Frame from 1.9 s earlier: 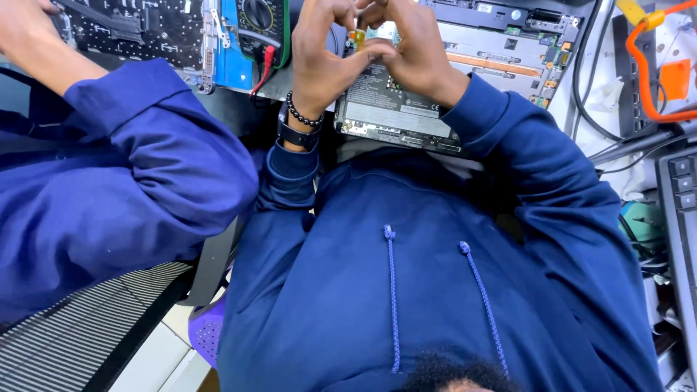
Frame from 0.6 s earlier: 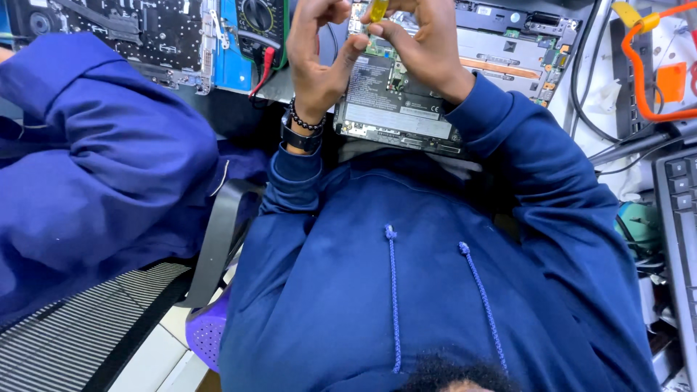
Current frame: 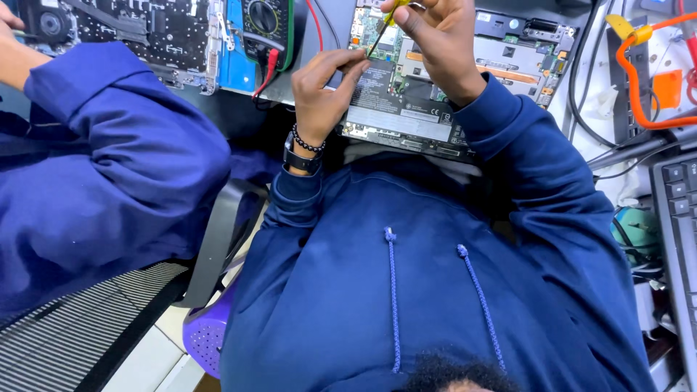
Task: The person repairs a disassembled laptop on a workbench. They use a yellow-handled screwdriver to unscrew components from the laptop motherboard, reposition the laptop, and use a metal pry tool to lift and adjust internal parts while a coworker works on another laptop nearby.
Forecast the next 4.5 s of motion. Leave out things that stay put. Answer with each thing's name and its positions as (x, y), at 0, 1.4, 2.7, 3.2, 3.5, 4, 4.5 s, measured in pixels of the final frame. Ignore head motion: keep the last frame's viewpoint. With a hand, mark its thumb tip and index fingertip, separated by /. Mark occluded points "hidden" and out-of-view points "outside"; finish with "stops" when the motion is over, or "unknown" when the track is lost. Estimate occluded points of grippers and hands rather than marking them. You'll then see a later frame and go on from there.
yellow-handled screwdriver: (392, 15) hidden (557, 101) (558, 98) (550, 88) (520, 83) (524, 80)
open laptop with battery and copper heat pipe: (468, 70) (449, 82) (450, 90) (435, 82) stops
black cooling fan with heatsink: hidden hidden (214, 74) (214, 74) (214, 74) (214, 74) (225, 113)
left hand: (369, 64)/(364, 53) (394, 140)/(390, 88) (416, 152)/(428, 102) (415, 147)/(425, 101) (418, 143)/(427, 95) (391, 118)/(388, 101) (310, 121)/(321, 102)

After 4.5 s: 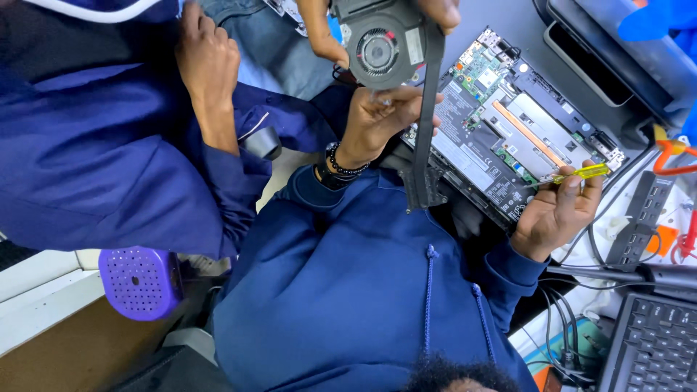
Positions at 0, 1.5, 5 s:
yellow-handled screwdriver: (579, 174) hidden (571, 141)
black cooling fan with heatsink: (383, 52) (538, 104) hidden
left hand: (419, 106)/(435, 96) (513, 176)/(536, 156) (521, 143)/(541, 138)
right hand: (574, 177)/(589, 165) (539, 132)/(557, 137) (508, 365)/(529, 311)

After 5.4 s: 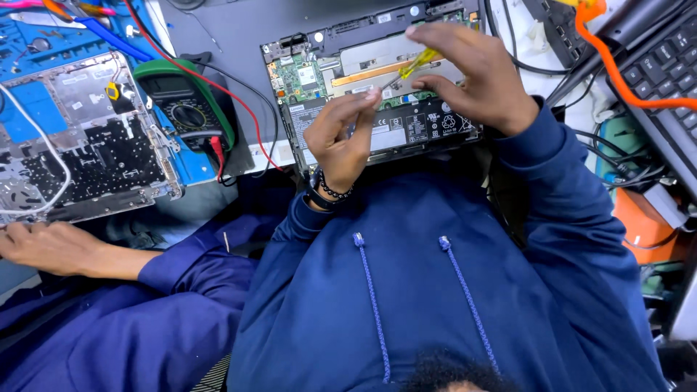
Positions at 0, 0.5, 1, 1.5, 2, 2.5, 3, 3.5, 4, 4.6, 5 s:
yellow-handled screwdriver: (416, 63) (434, 86) (439, 86) (436, 90) (427, 94) (419, 103) (425, 102) (436, 93) (480, 91) (464, 93) (460, 96)
left hand: (380, 103)/(374, 98) (393, 123)/(386, 112) (363, 130)/(361, 124) (410, 108)/(406, 92) (403, 108)/(408, 100) (392, 120)/(396, 108) (389, 129)/(380, 108) (317, 129)/(282, 118) (336, 120)/(287, 105) (336, 117)/(329, 117) (336, 113)/(333, 117)
right hand: (412, 79)/(414, 37) (443, 88)/(437, 71) (442, 87)/(441, 76) (430, 96)/(434, 83) (425, 99)/(428, 86) (417, 110)/(421, 91) (430, 108)/(427, 87) (443, 92)/(430, 71) (492, 84)/(478, 68) (472, 87)/(463, 70) (467, 91)/(458, 75)

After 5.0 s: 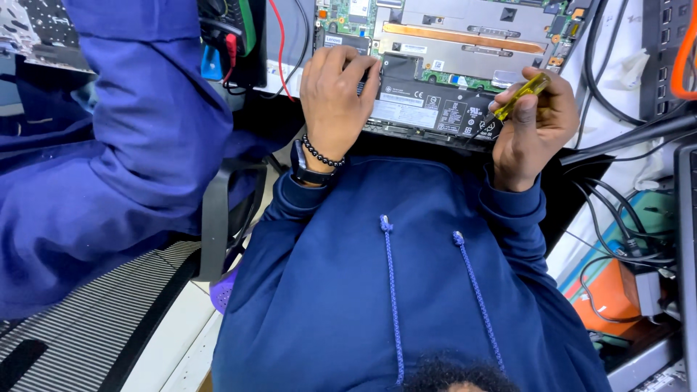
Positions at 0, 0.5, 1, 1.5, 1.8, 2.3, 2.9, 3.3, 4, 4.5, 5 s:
yellow-handled screwdriver: (517, 99) (446, 96) (370, 87) (392, 101) (401, 105) (399, 100) (404, 100) stops
left hand: (375, 61)/(370, 63) (407, 101)/(401, 62) (372, 94)/(378, 71) (388, 104)/(392, 88) (380, 97)/(388, 90) (389, 94)/(391, 83) (387, 89)/(395, 83) (388, 83)/(395, 80) (378, 85)/(388, 75) (311, 95)/(265, 51) (29, 85)/outside
right hand: (529, 97)/(528, 73) (435, 96)/(452, 67) (452, 87)/(460, 62) (398, 103)/(405, 89) (388, 108)/(396, 95) (383, 106)/(391, 90) (389, 114)/(396, 97) (389, 108)/(395, 90) (412, 89)/(413, 81) (414, 91)/(414, 84) (419, 95)/(420, 81)

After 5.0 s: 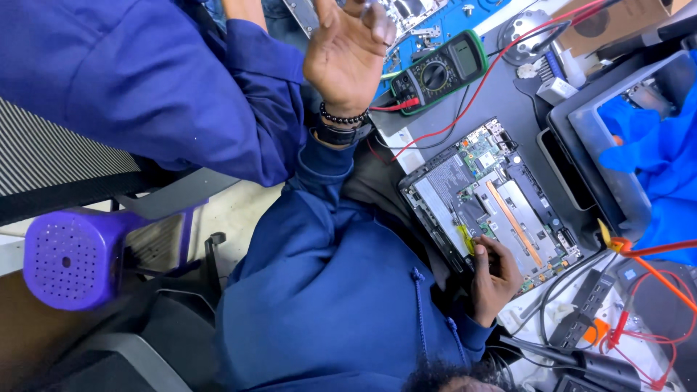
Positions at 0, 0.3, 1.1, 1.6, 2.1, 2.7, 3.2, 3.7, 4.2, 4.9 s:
green and black multimeter: (438, 73) (438, 73) (446, 94) (449, 100) (452, 107) (444, 89) stops
left hand: (337, 25)/outside (382, 52)/(382, 23) (433, 126)/(419, 89) (432, 130)/(425, 99) (435, 136)/(430, 105) (423, 121)/(420, 104) (427, 118)/(414, 119) (403, 115)/(401, 107) (403, 111)/(403, 102) (371, 16)/outside

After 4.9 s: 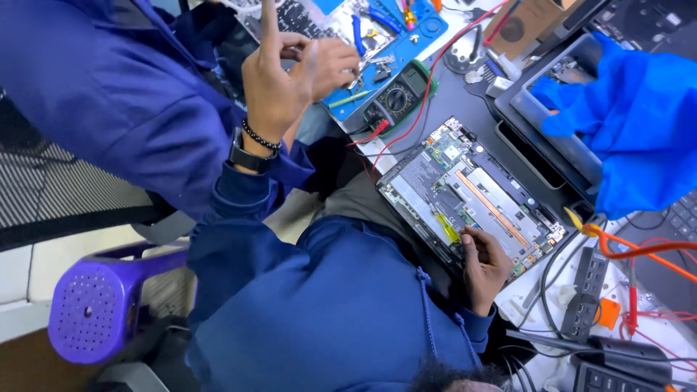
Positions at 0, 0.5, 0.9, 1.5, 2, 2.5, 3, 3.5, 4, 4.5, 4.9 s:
yellow-handled screwdriver: (446, 225) (446, 225) (446, 225) (446, 225) (446, 225) (446, 225) (446, 225) (446, 225) (457, 225) (477, 227) (493, 238)
left hand: (315, 46)/outside (378, 90)/(377, 69) (435, 220)/(440, 203) (439, 201)/(444, 198) (441, 206)/(447, 204) (478, 221)/(480, 218) (456, 188)/(456, 186) (453, 188)/(453, 187) (454, 186)/(455, 183) (454, 191)/(455, 187) (453, 191)/(456, 188)
right hand: (466, 235)/(466, 230) (468, 237)/(470, 228) (475, 238)/(473, 231) (478, 232)/(473, 231) (476, 238)/(473, 234) (478, 252)/(481, 252) (471, 215)/(474, 213) (468, 219)/(470, 215) (453, 225)/(460, 216) (475, 223)/(483, 219) (498, 236)/(505, 233)

